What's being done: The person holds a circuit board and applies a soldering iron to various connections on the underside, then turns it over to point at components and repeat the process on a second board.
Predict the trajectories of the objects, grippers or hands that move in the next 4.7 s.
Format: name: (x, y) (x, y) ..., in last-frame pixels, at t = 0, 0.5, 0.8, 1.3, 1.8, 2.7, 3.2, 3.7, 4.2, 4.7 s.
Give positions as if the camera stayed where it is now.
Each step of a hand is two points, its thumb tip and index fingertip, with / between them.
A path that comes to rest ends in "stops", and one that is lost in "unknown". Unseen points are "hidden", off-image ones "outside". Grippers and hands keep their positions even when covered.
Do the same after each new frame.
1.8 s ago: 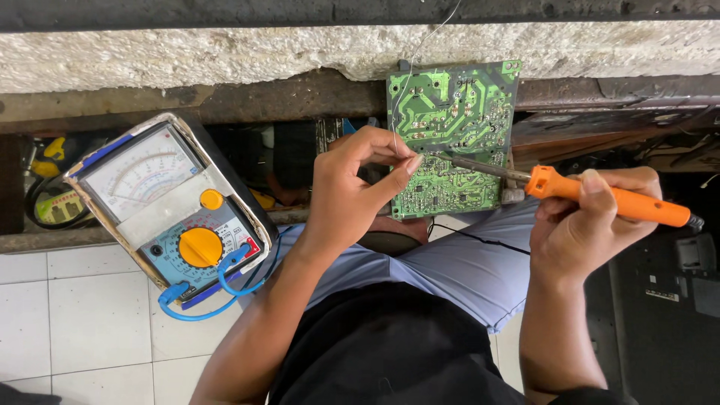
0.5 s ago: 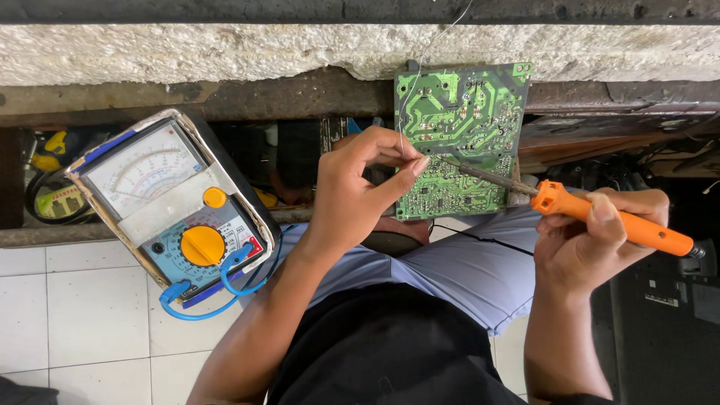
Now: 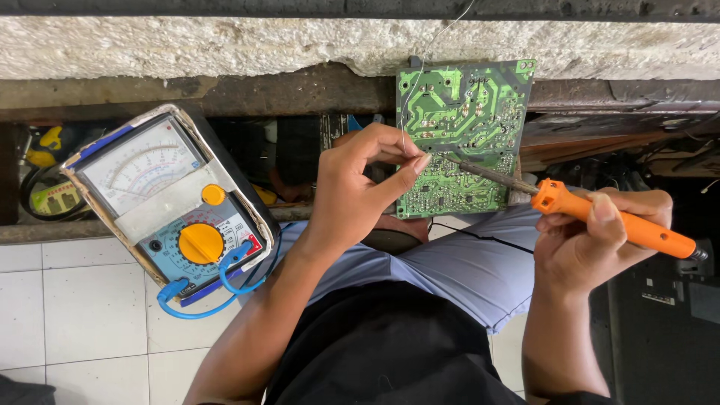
orange soldering iron: (566, 201) (551, 221) (554, 225) (553, 223) (510, 201) (715, 148) (514, 236) (676, 215) (698, 188) (703, 176)
green and brown circuit board with black power socket: (462, 138) (462, 138) (462, 138) (462, 138) (462, 138) (462, 138) (479, 153) (579, 148) (605, 132) (616, 120)
strand of solder wire: (423, 65) (423, 64) (423, 63) (422, 65) (421, 64) (395, 58) (410, 42) stops
left hand: (424, 161)/(415, 156) (424, 163)/(416, 156) (420, 164)/(413, 157) (420, 164)/(413, 156) (419, 162)/(411, 157) (367, 136)/(328, 106) (438, 199)/(431, 198) (496, 223)/(500, 208) (539, 191)/(543, 175) (585, 171)/(605, 150)
right hand: (607, 200)/(604, 213) (588, 222)/(600, 233) (589, 235)/(604, 236) (587, 228)/(593, 236) (490, 160)/(505, 187) outside (457, 252)/(481, 239) (609, 243)/(622, 246) (660, 223)/(652, 230) (673, 215)/(654, 220)

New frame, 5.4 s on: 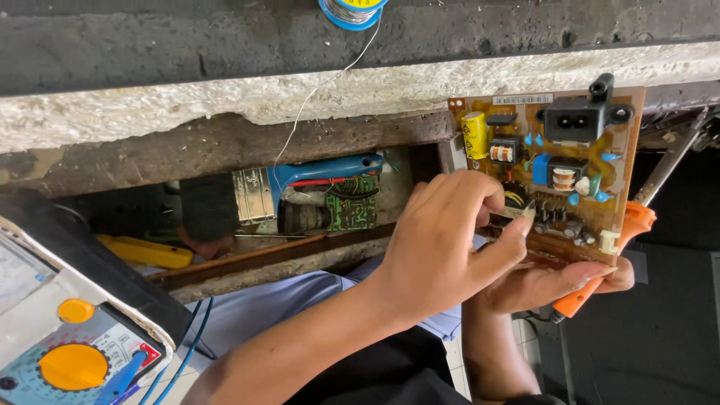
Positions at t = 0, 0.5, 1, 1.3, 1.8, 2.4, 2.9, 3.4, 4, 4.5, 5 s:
orange soldering iron: (636, 220) (637, 219) (611, 260) (603, 288) (516, 315) (522, 316) (567, 297) (614, 268) (600, 265) (582, 287) (560, 265)
green and brown circuit board with black power socket: (548, 174) (547, 170) (514, 202) (501, 214) (451, 217) (458, 217) (486, 220) (527, 213) (501, 218) (487, 231) (495, 227)
left hand: (524, 223)/(493, 225) (533, 231)/(501, 200) (499, 250)/(469, 223) (478, 253)/(438, 214) (416, 253)/(384, 221) (423, 256)/(394, 215) (456, 253)/(435, 250) (503, 252)/(469, 273) (484, 256)/(474, 256) (468, 253)/(454, 241) (463, 246)/(450, 233)
right hand: (606, 263)/(588, 262) (602, 259)/(584, 265) (552, 284)/(546, 264) (529, 309)/(537, 310) (443, 312)/(464, 331) (454, 304)/(479, 332) (482, 308)/(507, 304) (543, 293)/(568, 296) (533, 293)/(577, 290) (509, 319)/(528, 317) (521, 344)/(531, 309)

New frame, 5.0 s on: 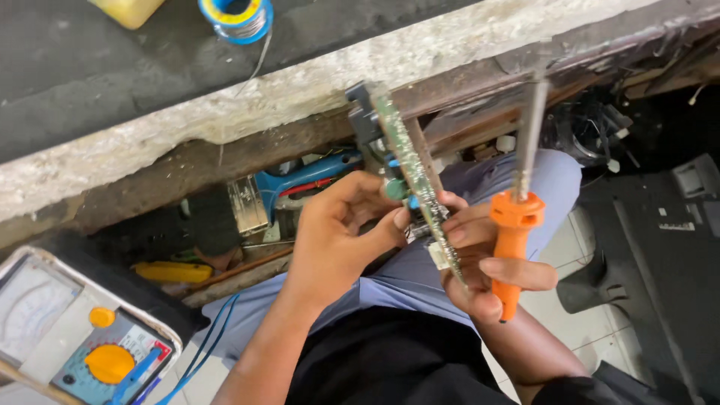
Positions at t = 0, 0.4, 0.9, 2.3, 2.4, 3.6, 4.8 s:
orange soldering iron: (516, 216) (519, 194) (531, 285) (535, 274) (536, 274) (534, 194) (521, 204)
green and brown circuit board with black power socket: (414, 186) (407, 189) (396, 192) (397, 197) (396, 197) (436, 154) (431, 171)
left hand: (410, 214)/(400, 204) (405, 216)/(396, 187) (398, 220)/(391, 181) (405, 222)/(396, 197) (405, 221)/(396, 197) (430, 205)/(422, 184) (429, 217)/(432, 204)
right hand: (487, 305)/(495, 268) (522, 269)/(510, 242) (572, 291)/(535, 258) (580, 310)/(563, 272) (581, 310)/(563, 272) (536, 262)/(528, 196) (526, 260)/(527, 228)

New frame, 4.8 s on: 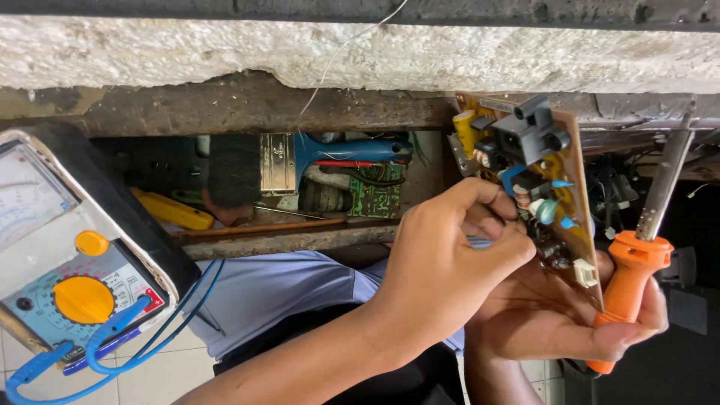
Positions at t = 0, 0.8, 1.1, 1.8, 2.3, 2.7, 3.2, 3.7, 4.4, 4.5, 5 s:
orange soldering iron: (637, 259) (632, 280) (567, 271) (617, 298) (560, 339) (502, 381) (501, 373) (505, 378) (506, 392) (505, 391) (500, 390)
green and brown circuit board with black power socket: (534, 189) (462, 219) (443, 214) (434, 218) (382, 230) (266, 237) (253, 274) (232, 273) (216, 293) (213, 294) (221, 279)
left hand: (522, 241)/(518, 226) (465, 259)/(470, 238) (422, 260)/(423, 223) (379, 258)/(359, 221) (302, 321)/(266, 252) (159, 364)/(94, 282) outside/(61, 321) outside/(35, 335) outside/(26, 359) outside/(24, 362) outside/(27, 360)
right hand: (641, 324)/(623, 284) (646, 367)/(642, 310) (598, 350)/(595, 299) (682, 369)/(659, 326) outside outside/(527, 378) (530, 391)/(513, 369) outside/(520, 383) outside/(525, 397) outside/(517, 395) outside/(517, 389)

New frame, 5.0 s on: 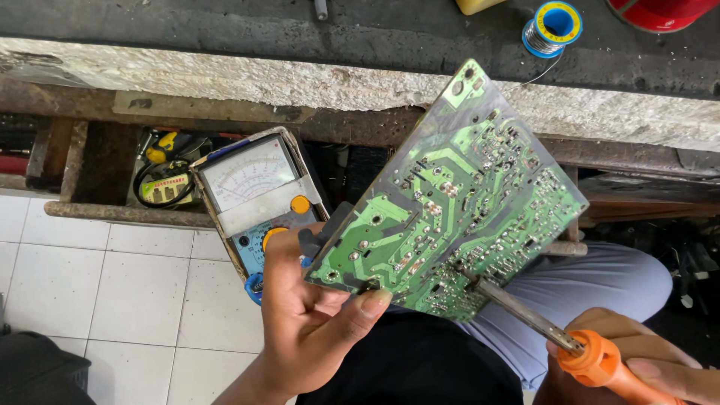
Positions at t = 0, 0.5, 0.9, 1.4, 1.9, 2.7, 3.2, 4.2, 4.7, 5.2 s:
orange soldering iron: (594, 362) (607, 372) (604, 370) (619, 378) (661, 341) outside (675, 197) (594, 195) (594, 195) (589, 198)
green and brown circuit board with black power socket: (452, 205) (462, 214) (463, 214) (461, 214) (398, 210) (483, 181) (510, 267) (458, 211) (459, 216) (461, 216)
left hand: (376, 300)/(333, 238) (380, 309)/(338, 247) (376, 313)/(338, 252) (376, 311)/(339, 252) (354, 300)/(302, 236) (420, 235)/(392, 177) (455, 275)/(448, 177) (408, 161)/(426, 163) (404, 171)/(421, 174) (402, 172)/(419, 177)
right hand: (647, 383)/(610, 362) outside/(634, 370) (630, 401)/(613, 371) (586, 390)/(622, 369) outside (682, 314)/(710, 296) (719, 272)/(676, 230) (614, 259)/(595, 224) (590, 255)/(596, 227) (573, 253)/(591, 225)

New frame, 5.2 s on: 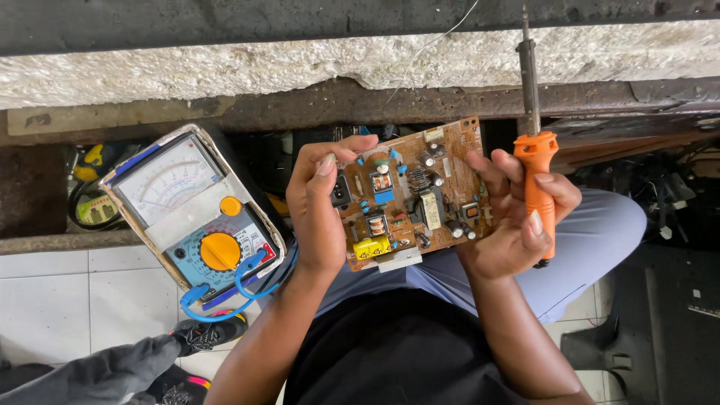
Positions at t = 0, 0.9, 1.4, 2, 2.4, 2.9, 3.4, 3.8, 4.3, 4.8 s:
orange soldering iron: (537, 158) (713, 188) (695, 169) (699, 179) (687, 200) (645, 219) (669, 214) (609, 328) (536, 279) (515, 261)
green and brown circuit board with black power socket: (413, 195) (408, 240) hidden hidden hidden hidden hidden hidden hidden hidden
green and tan circuit board with black chip: hidden hidden outside outside outside outside hidden (426, 282) (430, 331) (428, 304)
left hand: (330, 162)/(352, 163) (287, 199)/(293, 181) outside outside outside outside unknown
right hand: (525, 219)/(542, 186) (648, 275)/(707, 234) (659, 240)/(673, 144) (664, 227)/(693, 147) (595, 255)/(670, 228) (574, 261)/(595, 199) (637, 242)/(625, 188) (562, 324)/(559, 323) (603, 285)/(568, 272) (539, 244)/(541, 256)

